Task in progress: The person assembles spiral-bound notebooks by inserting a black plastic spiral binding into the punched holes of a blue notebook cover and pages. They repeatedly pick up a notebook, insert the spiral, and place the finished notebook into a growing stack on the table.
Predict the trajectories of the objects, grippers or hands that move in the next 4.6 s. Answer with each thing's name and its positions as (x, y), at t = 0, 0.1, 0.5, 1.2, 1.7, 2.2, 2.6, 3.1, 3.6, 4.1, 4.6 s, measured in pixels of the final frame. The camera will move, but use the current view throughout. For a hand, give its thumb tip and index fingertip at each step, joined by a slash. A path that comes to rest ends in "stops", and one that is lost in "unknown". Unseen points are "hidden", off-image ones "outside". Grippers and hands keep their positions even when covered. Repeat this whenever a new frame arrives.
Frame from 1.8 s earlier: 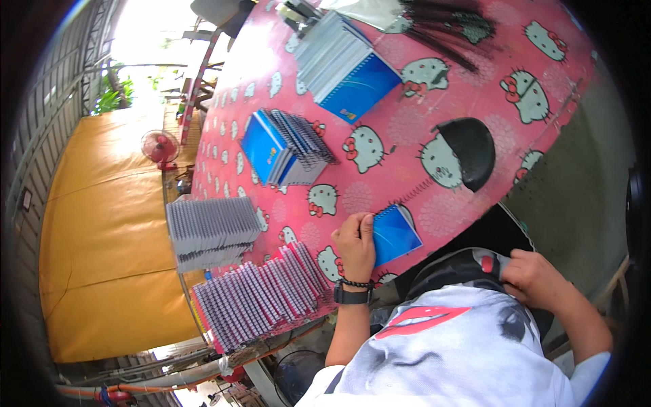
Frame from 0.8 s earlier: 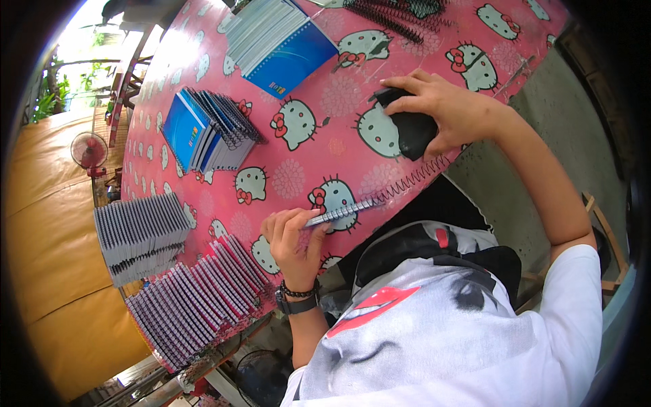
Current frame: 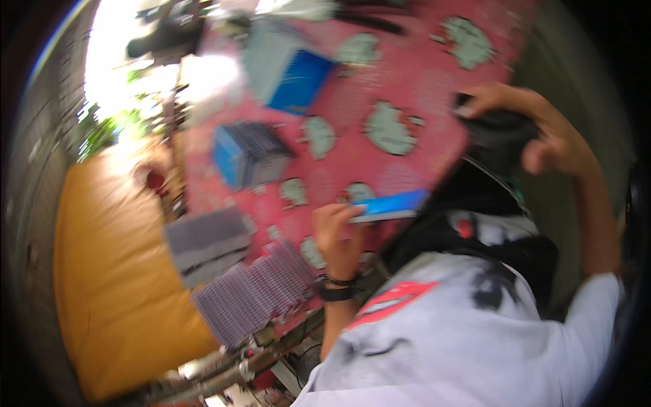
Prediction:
black rubber pad: (498, 137) (514, 137) (514, 130) (383, 186) (380, 183) (383, 165) (369, 184) (369, 114) (373, 131) stops
small blue notebook: (387, 208) (390, 206) (394, 208) (361, 213) (380, 216) (371, 211) (363, 207) (352, 201) (311, 210) (299, 214) (291, 234)
black spiral coil: (432, 212) (444, 205) (441, 202) (404, 199) hidden hidden hidden (352, 191) (305, 197) (295, 198) (283, 208)
left hand: (364, 221)/(358, 209) (368, 221)/(361, 208) (376, 220)/(370, 206) (369, 214)/(337, 199) (363, 210)/(350, 202) (344, 213)/(346, 206) (349, 210)/(351, 200) (331, 199)/(329, 184) (321, 196)/(313, 187) (316, 194)/(307, 187) (311, 192)/(305, 191)
right hand: (536, 169)/(473, 113) (562, 178)/(493, 112) (570, 157)/(493, 109) (372, 213)/(365, 188) (371, 209)/(363, 180) (363, 184)/(366, 173) (351, 207)/(351, 193) (358, 139)/(336, 101) (326, 196)/(311, 181) (316, 195)/(300, 179) (305, 198)/(310, 180)

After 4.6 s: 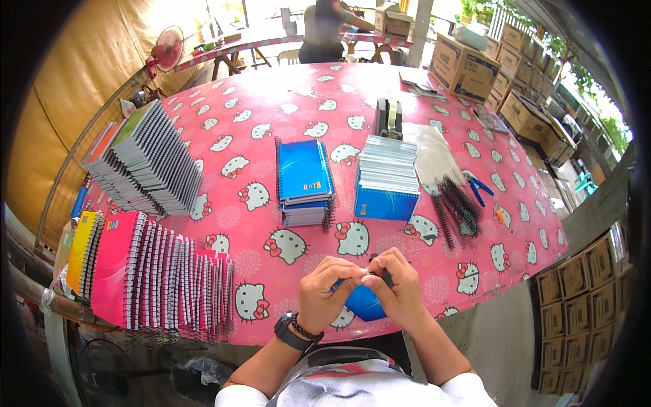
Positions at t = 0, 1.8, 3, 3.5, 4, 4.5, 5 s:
small blue notebook: (363, 298) (302, 165) stops
black spiral coil: (368, 277) (321, 159) stops
small blue notebook: (386, 205) (327, 284) (327, 296) (325, 299) (326, 298) (326, 301) (326, 303)
black spiral coil: hidden hidden (395, 295) (387, 302) (386, 303) (380, 308) (397, 321)
left hand: (360, 276)/(360, 272) (320, 292)/(298, 264) (343, 303)/(351, 293) (339, 304)/(351, 296) (347, 304)/(350, 296) (355, 314)/(356, 300) (365, 319)/(363, 306)
right hand: (360, 278)/(370, 271) (347, 275)/(347, 263) (387, 304)/(379, 289) (378, 308)/(375, 299) (378, 308)/(373, 296) (373, 313)/(366, 289) (396, 305)/(380, 275)

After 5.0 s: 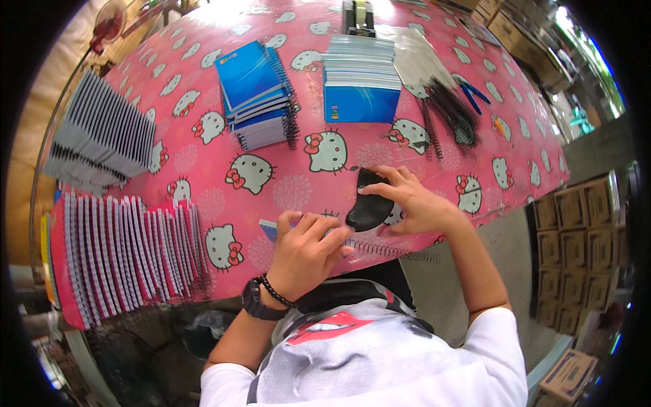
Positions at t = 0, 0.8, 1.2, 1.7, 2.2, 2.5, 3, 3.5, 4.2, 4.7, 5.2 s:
black rubber pad: (370, 201) (358, 227) (332, 231) (325, 218) (355, 180) (361, 170) (361, 170) (366, 184) (366, 119) (374, 138) (380, 156)
small blue notebook: (305, 235) (300, 241) (300, 238) (317, 243) (325, 241) (331, 228) (327, 242) (218, 70) (249, 65) (278, 59) (267, 58)
black spiral coil: (392, 251) (362, 265) (331, 256) (315, 244) (325, 237) (343, 217) (335, 224) (188, 66) (218, 71) (244, 70) (236, 76)
left hand: (353, 251)/(347, 235) (337, 254)/(324, 220) (316, 248)/(286, 213) (320, 248)/(297, 225) (325, 240)/(304, 219) (338, 222)/(325, 207) (335, 227)/(319, 216) (210, 85)/(196, 89) (242, 83)/(212, 75) (261, 61)/(244, 58) (253, 78)/(233, 67)
right hand: (389, 228)/(365, 193) (362, 249)/(353, 222) (355, 254)/(339, 226) (332, 232)/(328, 211) (354, 189)/(365, 157) (333, 228)/(334, 197) (330, 227)/(337, 212) (361, 177)/(363, 150) (365, 102)/(359, 95) (344, 40)/(342, 28) (303, 26)/(291, 29)

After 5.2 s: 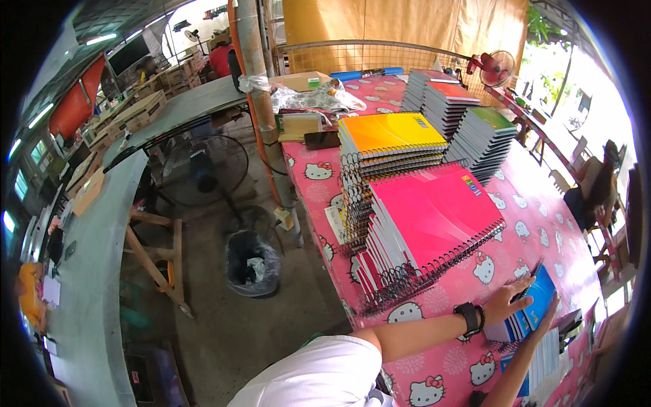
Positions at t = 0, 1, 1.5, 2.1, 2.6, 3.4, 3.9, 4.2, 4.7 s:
small blue notebook: (512, 374) (512, 374) (512, 374) (514, 366) (461, 397) (449, 390) (450, 379) stops
left hand: (530, 302)/(530, 273) (520, 294)/(523, 276) (490, 322)/(500, 306) (446, 343)/(455, 333) (449, 384)/(467, 364) (440, 389)/(454, 396) (441, 385)/(458, 393) (443, 385)/(461, 388) (442, 387)/(456, 391)
right hand: (559, 301)/(554, 289) (548, 312)/(552, 299) (483, 381)/(497, 372) (519, 373)/(531, 369) outside outside outside outside/(475, 403) outside/(470, 399)

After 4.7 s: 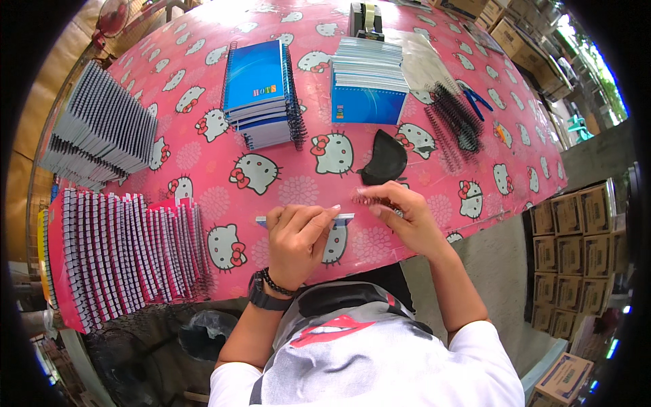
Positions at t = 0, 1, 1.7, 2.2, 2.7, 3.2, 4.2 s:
black rubber pad: (386, 159) (386, 159) (375, 159) (366, 221) (358, 219) (346, 231) (339, 230)
small blue notebook: (305, 219) (309, 222) (307, 232) (302, 239) (303, 235) (301, 243) (322, 240)
black spiral coil: (380, 202) (383, 219) (387, 246) (366, 258) (368, 246) (356, 255) (357, 250)
left hand: (326, 223)/(336, 209) (347, 228)/(347, 215) (351, 239)/(346, 230) (320, 249)/(315, 240) (310, 239)/(270, 197) (304, 250)/(279, 230) (309, 241)/(296, 221)
right hand: (374, 209)/(364, 187) (377, 222)/(362, 199) (374, 183)/(373, 147) (362, 239)/(359, 214) (361, 233)/(346, 215) (350, 245)/(334, 229) (350, 238)/(323, 225)

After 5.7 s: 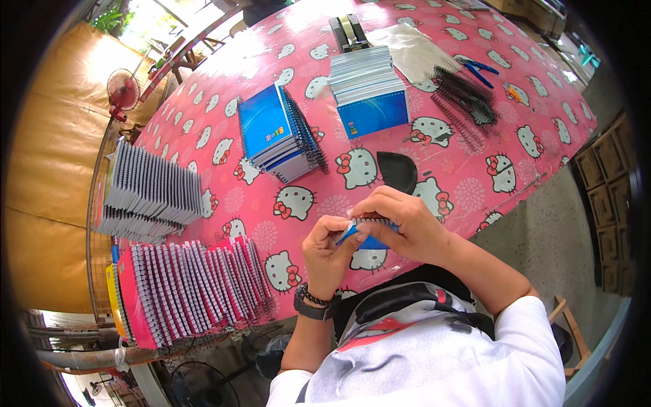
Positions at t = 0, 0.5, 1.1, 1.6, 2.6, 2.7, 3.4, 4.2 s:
black rubber pad: (398, 171) (398, 171) (427, 180) stops
small blue notebook: (368, 234) (363, 236) (268, 115) (260, 116) stops
black spiral coil: (374, 221) (364, 219) (287, 112) (282, 105) stops
small blue notebook: (373, 114) (373, 114) (373, 114) (372, 109) (392, 127) (393, 129) (393, 137) (395, 138)
left hand: (361, 234)/(351, 227) (358, 230)/(344, 215) (271, 87)/(267, 86) (271, 131)/(244, 116) (392, 148)/(352, 128) (391, 142)/(352, 124) (371, 137)/(377, 129) (375, 137)/(381, 129)
right hand: (360, 235)/(358, 216) (355, 239)/(355, 216) (425, 162)/(419, 150) (392, 96)/(391, 88) (411, 129)/(413, 115) (412, 130)/(414, 117) (414, 121)/(404, 108) (419, 124)/(411, 106)

